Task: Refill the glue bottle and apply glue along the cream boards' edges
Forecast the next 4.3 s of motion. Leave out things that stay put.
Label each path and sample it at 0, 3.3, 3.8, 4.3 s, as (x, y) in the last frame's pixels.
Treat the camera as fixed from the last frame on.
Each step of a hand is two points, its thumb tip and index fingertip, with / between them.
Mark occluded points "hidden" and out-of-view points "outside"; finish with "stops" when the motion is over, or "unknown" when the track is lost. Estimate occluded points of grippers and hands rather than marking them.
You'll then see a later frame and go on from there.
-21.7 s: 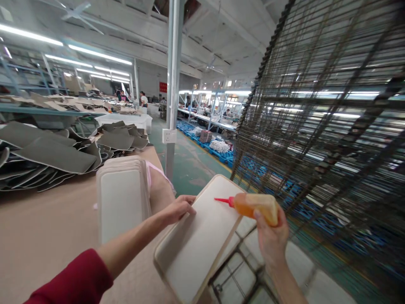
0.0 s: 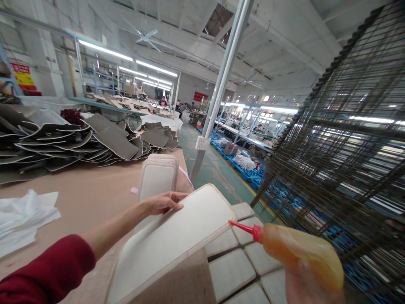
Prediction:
glue bottle with red nozzle: (296, 252) hidden hidden (269, 222)
cream rounded board: (174, 239) (191, 217) (190, 216) (187, 230)
left hand: (182, 211)/(195, 200) (193, 188)/(194, 181) (191, 187)/(192, 181) (196, 192)/(196, 184)

